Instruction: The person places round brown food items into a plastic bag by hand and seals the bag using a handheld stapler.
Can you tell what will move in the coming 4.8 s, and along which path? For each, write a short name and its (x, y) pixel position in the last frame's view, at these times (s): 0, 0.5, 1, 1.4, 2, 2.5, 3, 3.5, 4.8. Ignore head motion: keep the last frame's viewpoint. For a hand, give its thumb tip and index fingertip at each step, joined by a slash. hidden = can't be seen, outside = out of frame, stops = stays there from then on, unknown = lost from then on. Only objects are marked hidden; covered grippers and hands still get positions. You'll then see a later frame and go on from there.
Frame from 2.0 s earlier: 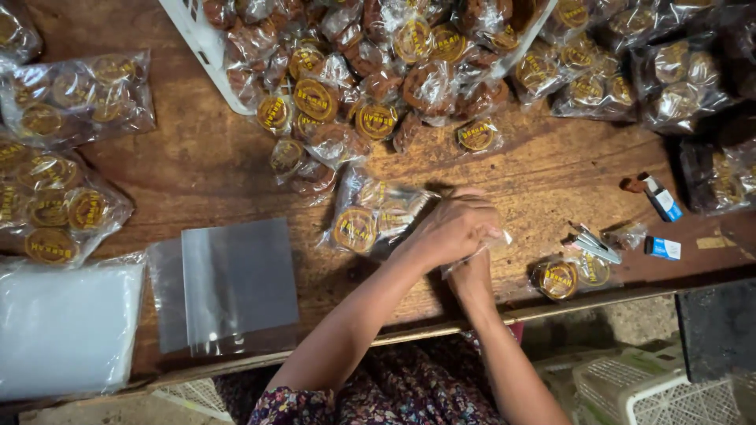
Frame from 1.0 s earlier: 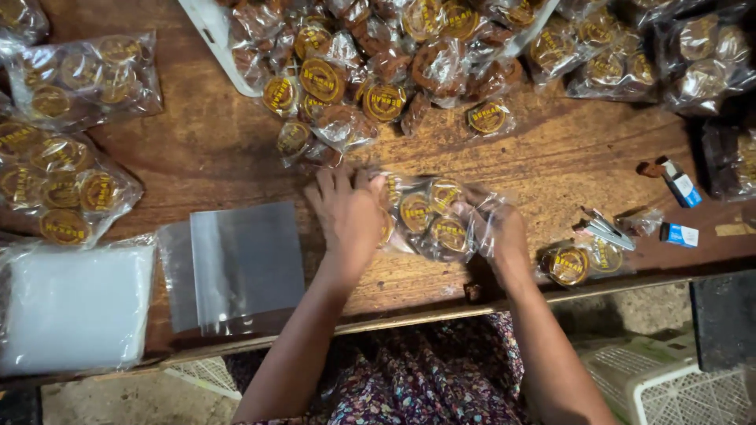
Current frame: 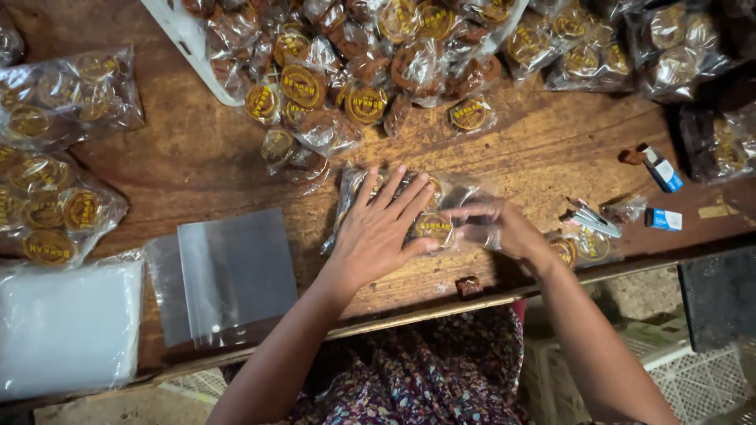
clear bag of round brown food items: (408, 215) (403, 216) (399, 215) (387, 215) (397, 219) (395, 226) (403, 223) (390, 220) (376, 226)
left hand: (441, 245)/(433, 186) (442, 251)/(436, 189) (439, 252)/(437, 191) (460, 256)/(468, 234) (394, 226)/(380, 200) (362, 194)/(345, 198) (363, 193)/(347, 172) (429, 250)/(429, 198) (432, 244)/(424, 194)
right hand: (458, 242)/(442, 212) (442, 231)/(440, 213) (443, 251)/(444, 225) (434, 245)/(444, 240) (431, 235)/(431, 222) (446, 237)/(440, 222) (429, 229)/(426, 221) (426, 215)/(423, 215) (438, 210)/(434, 195)

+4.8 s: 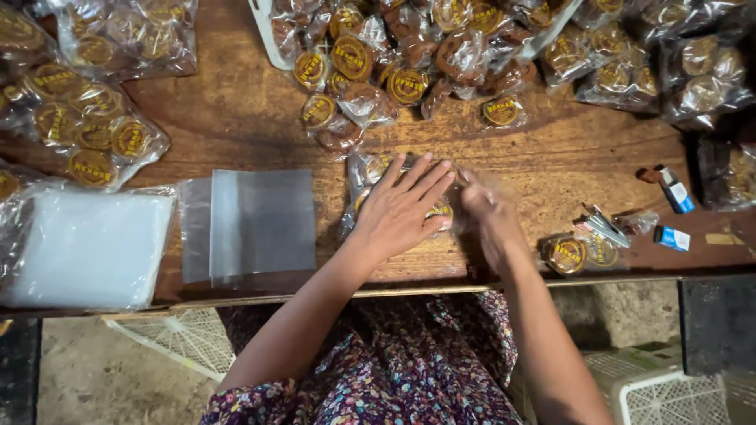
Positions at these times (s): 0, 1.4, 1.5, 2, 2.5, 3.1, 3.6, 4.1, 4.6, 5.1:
clear bag of round brown food items: (402, 198) (459, 217) (457, 217) (470, 230) (470, 234) (464, 247) (471, 233) (471, 242) (454, 235) (426, 215)
small metal and pink stapler: (604, 226) (604, 226) (604, 226) (604, 226) (604, 226) (604, 226) (604, 226) (604, 226) (604, 226) (588, 221)
left hand: (453, 222)/(452, 175) (446, 210)/(453, 201) (442, 204)/(452, 199) (474, 225)/(461, 215) (472, 234)/(467, 227) (463, 236)/(461, 230) (460, 236)/(453, 241) (457, 245)/(462, 226) (463, 223)/(450, 225) (430, 190)/(426, 180)
right hand: (465, 188)/(461, 177) (518, 199)/(507, 187) (515, 210)/(504, 186) (526, 218)/(500, 215) (513, 217)/(498, 218) (471, 227)/(482, 224) (539, 209)/(507, 202) (490, 231)/(477, 224) (467, 253)/(470, 221) (577, 218)/(577, 188)

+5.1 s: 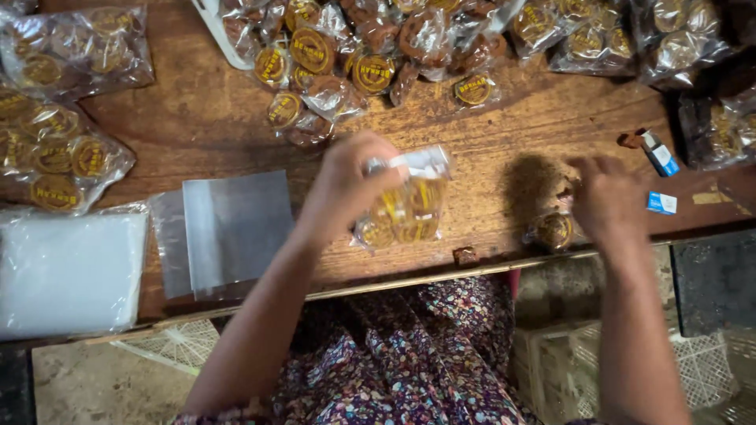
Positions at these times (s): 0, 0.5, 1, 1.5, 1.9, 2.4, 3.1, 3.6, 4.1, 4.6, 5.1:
clear bag of round brown food items: (404, 203) (442, 197) (459, 207) (371, 204) (370, 192) stops
small metal and pink stapler: (572, 191) (519, 188) (475, 197) (498, 208) (463, 242) (440, 270) (413, 255) (420, 257) (420, 251) (372, 249) (381, 246)
open blue and white staple box: (659, 155) (659, 155) (659, 155) (659, 155) (659, 155) (659, 155) (659, 155) (659, 155) (659, 155) (662, 153) (576, 158)
left hand: (403, 177)/(399, 168) (433, 194)/(428, 192) (459, 211)/(453, 205) (327, 162)/(317, 165) (456, 255)/(461, 228) (397, 219)/(375, 188) (436, 256)/(434, 266) (443, 261)/(442, 270) (432, 243)/(438, 254) (390, 241)/(388, 250) (398, 240)/(395, 249)
right hand: (560, 190)/(557, 159) (539, 201)/(515, 158) (483, 195)/(481, 192) (495, 223)/(500, 179) (459, 259)/(463, 232) (468, 318)/(470, 301) (448, 235)/(440, 214) (456, 237)/(449, 218) (451, 251)/(438, 247) (668, 168)/(684, 154) (598, 177)/(595, 152)

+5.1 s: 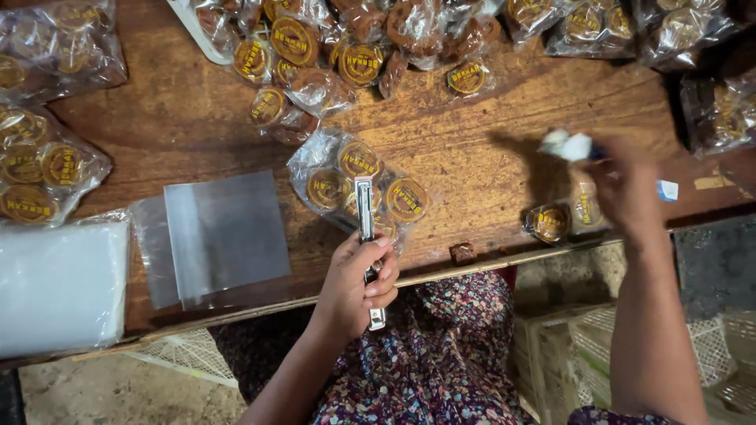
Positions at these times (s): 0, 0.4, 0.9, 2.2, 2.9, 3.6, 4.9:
small metal and pink stapler: (370, 251) (371, 252) (377, 254) (416, 274) (412, 275) (414, 276) (391, 257)
open blue and white staple box: (572, 146) (533, 171) (616, 161) stops
small strip of staples: hidden (477, 210) (466, 218) (426, 254) (423, 238) hidden hidden
left hand: (389, 242)/(386, 251) (388, 242)/(387, 245) (398, 245)/(397, 247) (450, 286)/(433, 282) (443, 284)/(428, 282) (447, 286)/(428, 282) (400, 238)/(419, 235)
right hand: (595, 166)/(591, 140) (531, 189)/(540, 150) (468, 228)/(472, 213) (448, 256)/(428, 261) (450, 251)/(426, 239) (446, 261)/(430, 255) (448, 266)/(467, 253)

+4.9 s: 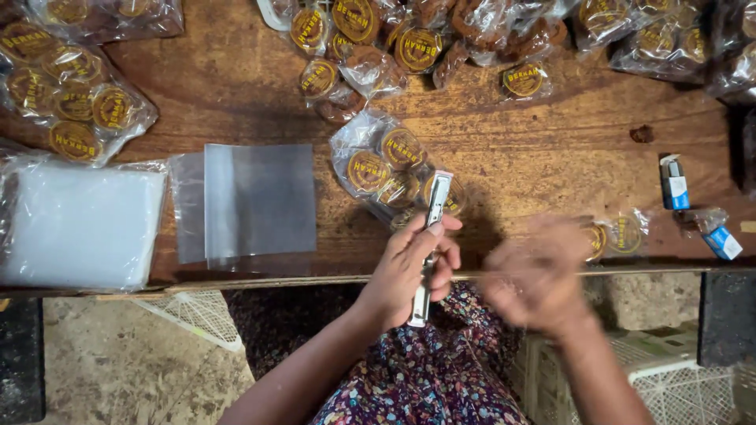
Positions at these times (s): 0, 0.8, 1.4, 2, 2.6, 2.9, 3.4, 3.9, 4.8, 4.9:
clear bag of round brown food items: (393, 175) (400, 186) (406, 189) (456, 210) (474, 235) (464, 238) (473, 244) (475, 238) (485, 244) (485, 243)
small metal and pink stapler: (430, 248) (537, 216) (503, 168) (523, 175) (533, 260) (533, 252) (538, 239) (510, 236) stops
left hand: (443, 230)/(462, 230) (330, 144)/(322, 130) (373, 146)/(368, 134) (450, 192)/(450, 179) (466, 212)/(467, 228) (473, 241)/(463, 227) (473, 253)/(469, 240) (471, 244)/(474, 239) (486, 248)/(487, 241) (484, 245)/(486, 239)
right hand: (484, 266)/(514, 255) (531, 228)/(547, 187) (475, 191)/(481, 137) (476, 198)/(477, 193) (500, 260)/(484, 206) (498, 258)/(481, 213) (499, 245)/(489, 228) (560, 251)/(517, 211) (539, 246)/(516, 217) (540, 246)/(513, 215)

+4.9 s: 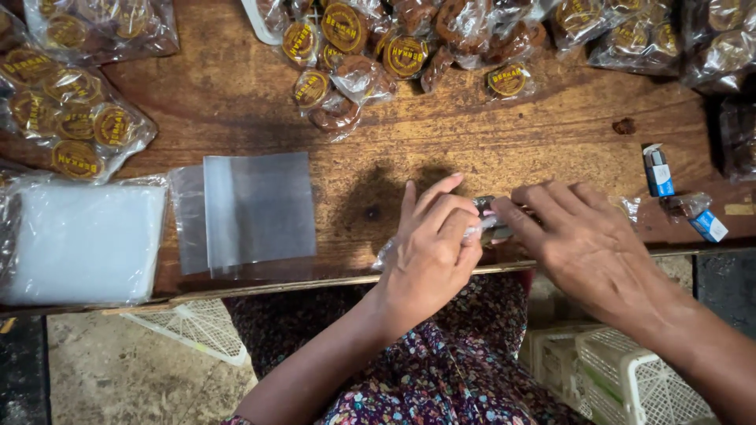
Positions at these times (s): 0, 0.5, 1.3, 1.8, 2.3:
clear bag of round brown food items: (475, 230) (476, 228) (475, 219) (472, 207) (476, 213)
small metal and pink stapler: (499, 222) (497, 219) (491, 213) (533, 206) (500, 213)
left hand: (474, 232)/(476, 227) (474, 229)/(476, 223) (465, 245)/(474, 215) (477, 210)/(471, 207) (476, 214)/(475, 212)
right hand: (528, 231)/(500, 203) (517, 233)/(499, 203) (492, 212)/(487, 205) (553, 227)/(538, 173) (498, 219)/(499, 201)

